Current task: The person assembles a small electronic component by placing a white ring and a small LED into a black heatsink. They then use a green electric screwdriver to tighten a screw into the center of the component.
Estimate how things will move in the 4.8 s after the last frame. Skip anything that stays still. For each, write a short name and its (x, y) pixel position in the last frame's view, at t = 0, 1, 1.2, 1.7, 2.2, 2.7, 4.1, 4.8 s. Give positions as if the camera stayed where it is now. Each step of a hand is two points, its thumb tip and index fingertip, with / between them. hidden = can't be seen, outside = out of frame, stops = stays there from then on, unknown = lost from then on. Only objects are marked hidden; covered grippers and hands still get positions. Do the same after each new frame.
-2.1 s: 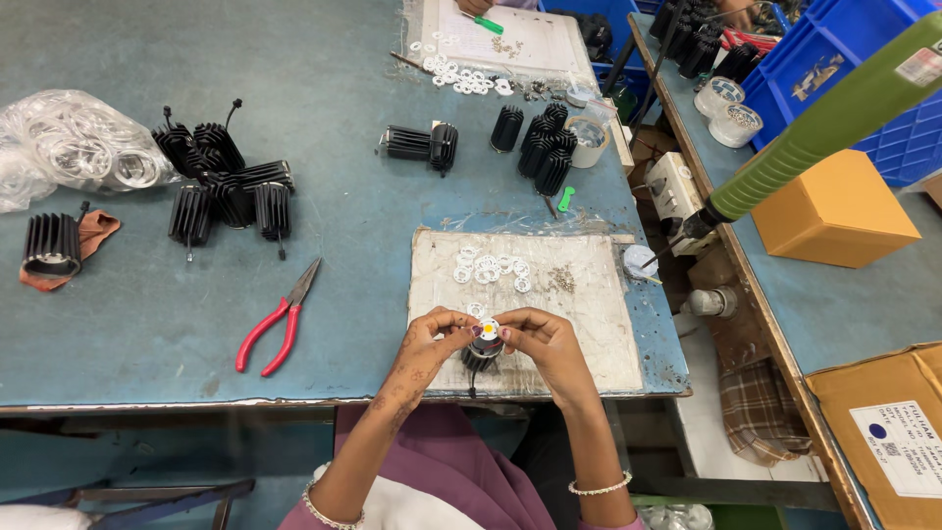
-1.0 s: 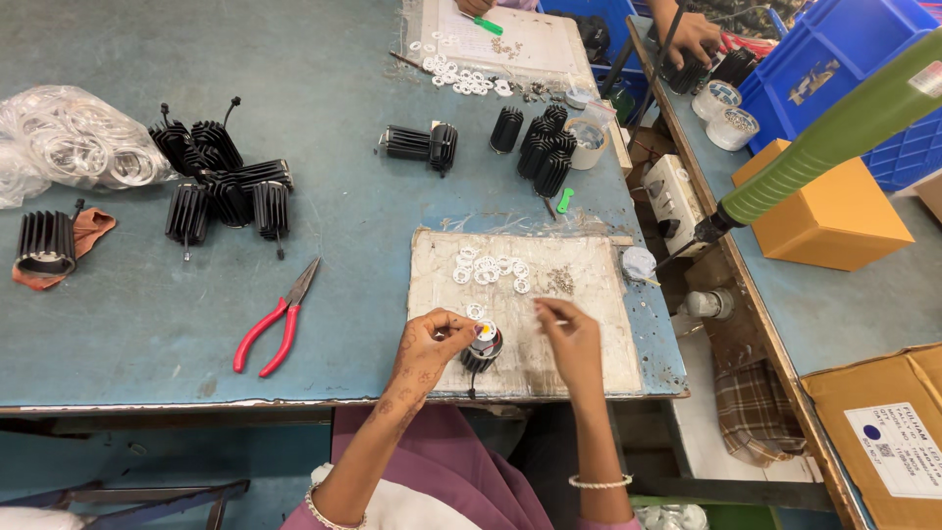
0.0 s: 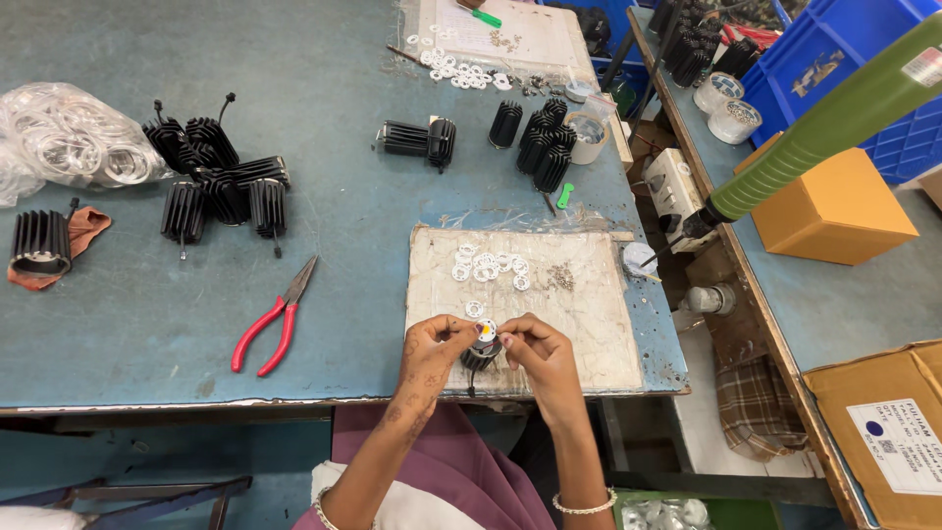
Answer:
right hand: (504, 340)/(499, 334) (509, 336)/(506, 325) (514, 334)/(505, 324) (509, 336)/(502, 325) (529, 328)/(514, 325) (516, 340)/(503, 338) (502, 338)/(501, 324) (507, 323)/(504, 317)

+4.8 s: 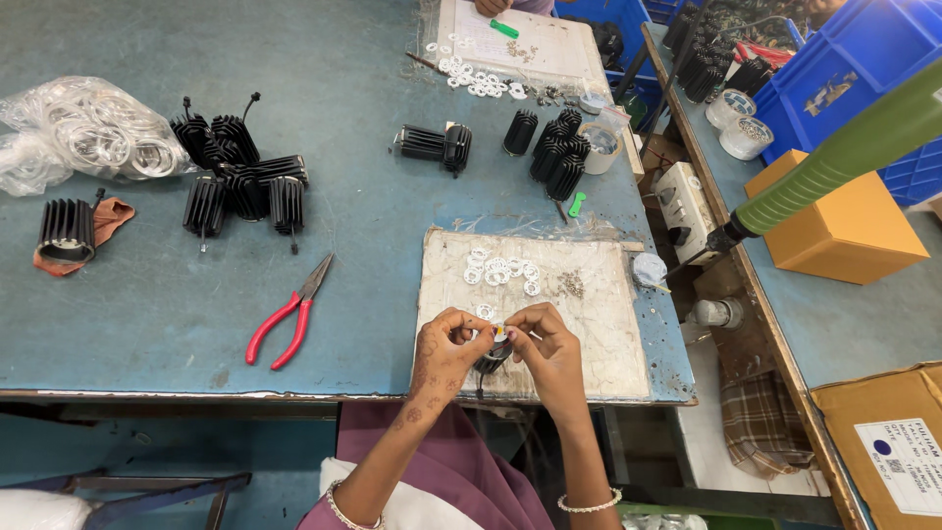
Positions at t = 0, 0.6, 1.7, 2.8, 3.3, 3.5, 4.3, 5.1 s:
right hand: (510, 332)/(508, 326) (508, 330)/(509, 321) (518, 331)/(518, 320) (506, 333)/(508, 315) (503, 328)/(508, 320) (503, 326)/(510, 318) (501, 325)/(511, 316) (548, 315)/(555, 310)

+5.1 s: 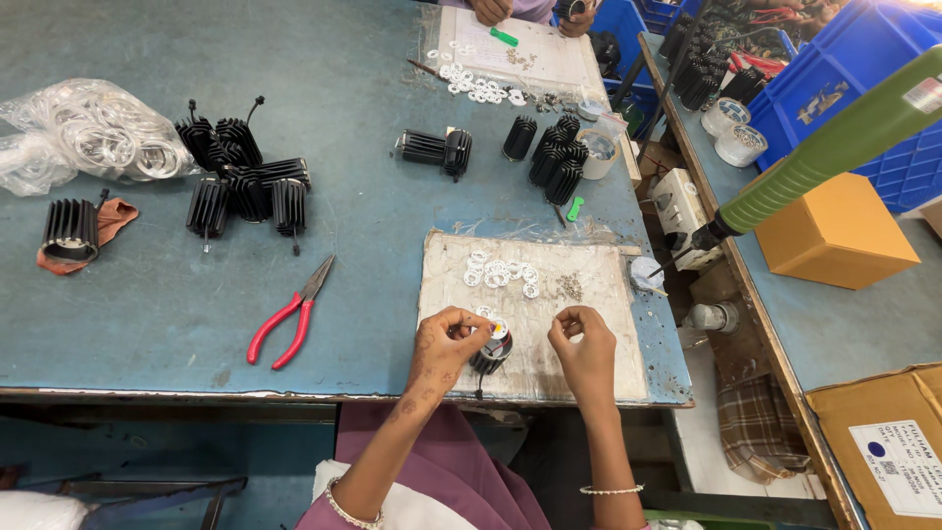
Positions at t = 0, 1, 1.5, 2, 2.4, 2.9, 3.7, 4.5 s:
white ring holder with yellow LED: (497, 330) (492, 341) (491, 353) (487, 357) (480, 359) (462, 357) (458, 346) (467, 343)
thin paste applicator stick: hidden hidden hidden hidden hidden (641, 296) (633, 275) (639, 279)
left hand: (490, 330)/(491, 328) (483, 352)/(484, 335) (480, 355)/(484, 343) (477, 354)/(475, 328) (468, 354)/(462, 331) (450, 354)/(442, 333) (447, 344)/(438, 328) (453, 341)/(444, 328)
right hand: (556, 322)/(563, 317) (504, 346)/(499, 343) (509, 362)/(503, 353) (503, 366)/(493, 358) (498, 378)/(487, 360) (637, 314)/(649, 293) (635, 284)/(637, 278) (641, 279)/(636, 278)

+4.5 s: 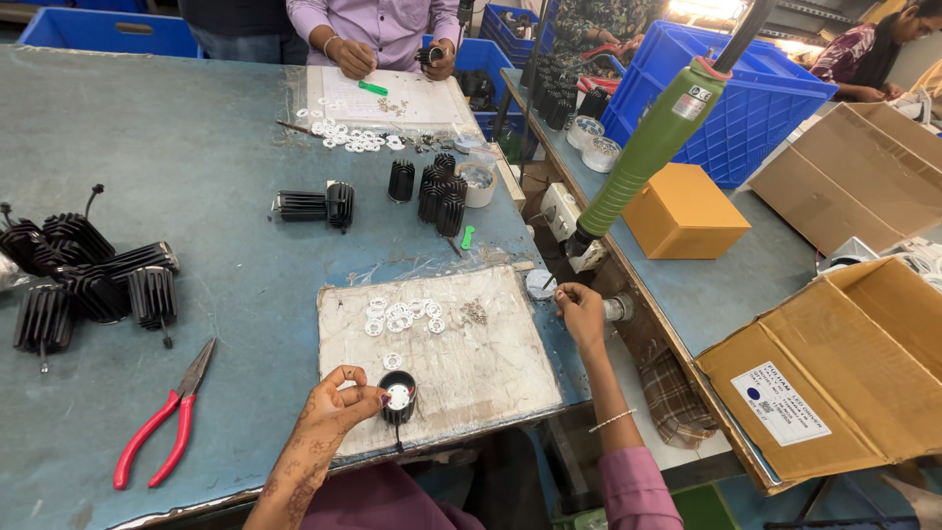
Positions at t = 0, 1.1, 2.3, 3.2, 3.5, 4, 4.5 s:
white ring holder with yellow LED: (397, 396) (421, 400) stops
thin paste applicator stick: (553, 286) (438, 398) (421, 424) (441, 415) (431, 405) (569, 296) (543, 307)
left hand: (381, 398)/(370, 386) (408, 399)/(388, 385) stops
right hand: (555, 285)/(550, 285) (469, 398)/(465, 388) (474, 439)/(453, 417) (482, 407)/(476, 394) (483, 404)/(477, 395) (586, 294)/(586, 291) (505, 368)/(499, 347)

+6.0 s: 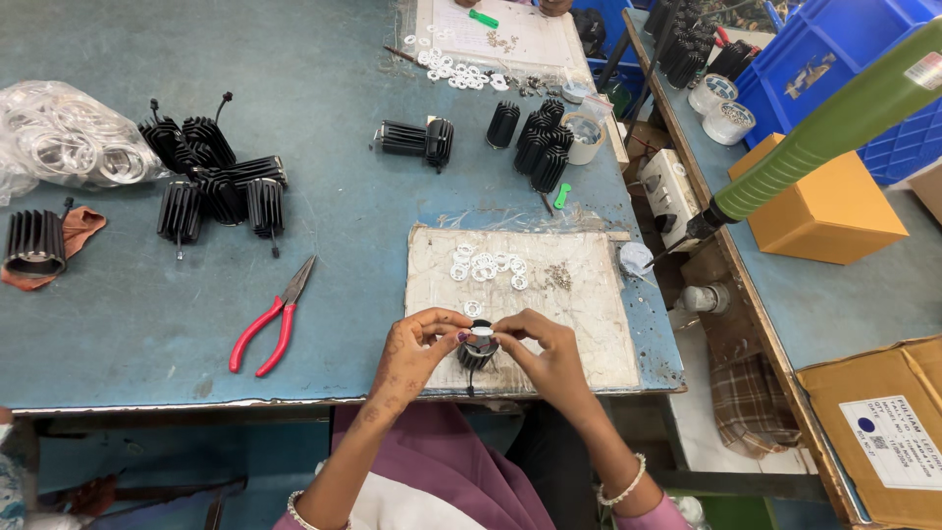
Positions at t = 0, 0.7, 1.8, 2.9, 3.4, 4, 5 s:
white ring holder with yellow LED: (481, 331) (478, 323) (490, 340) (488, 357) (485, 355) (483, 352) (478, 344)
black finned heatsink: (477, 349) (477, 349) (483, 356) (481, 369) stops
left hand: (465, 336)/(470, 324) (466, 329)/(465, 324) (505, 383)/(465, 316) (488, 398)/(460, 327) (468, 402)/(443, 354) (471, 361)/(466, 346) (461, 354)/(460, 346)
right hand: (498, 340)/(499, 329) (492, 327)/(491, 326) (505, 344)/(501, 343) (500, 357)/(500, 359) (499, 357)/(497, 358) (496, 354)/(494, 356) (493, 346)/(490, 349)

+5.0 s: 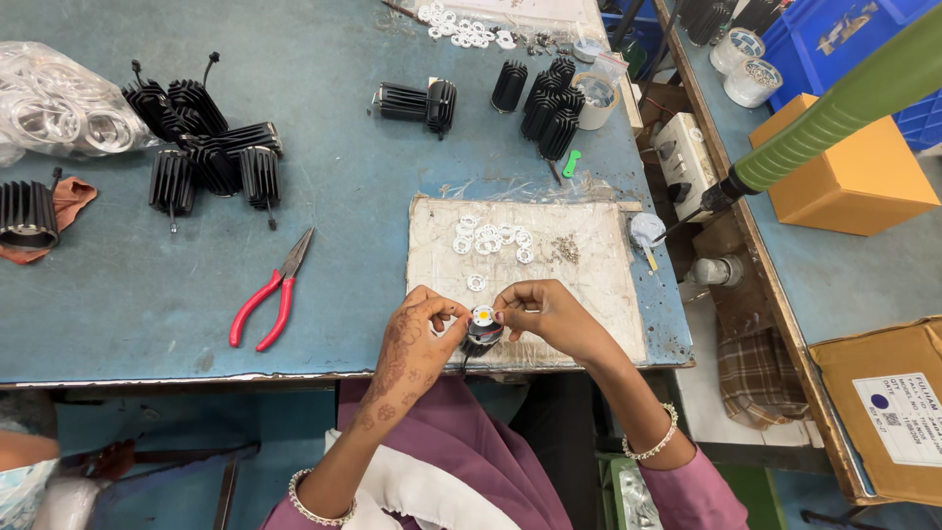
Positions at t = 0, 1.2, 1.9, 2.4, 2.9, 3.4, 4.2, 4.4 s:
white ring holder with yellow LED: (483, 315) (487, 320) (477, 342) (475, 344) (473, 339) stops
left hand: (466, 325)/(465, 317) (494, 353)/(458, 296) (483, 374)/(463, 360) (479, 379)/(463, 363) (471, 378)/(478, 350) (465, 363)/(481, 336) (472, 368)/(477, 333) (471, 369)/(481, 342)
right hand: (498, 317)/(495, 320) (503, 320)/(500, 323) (490, 335)/(491, 339) (490, 340)/(492, 342) (490, 336)/(493, 338) (494, 331)/(493, 329) (479, 346)/(481, 333) (497, 325)/(499, 322)

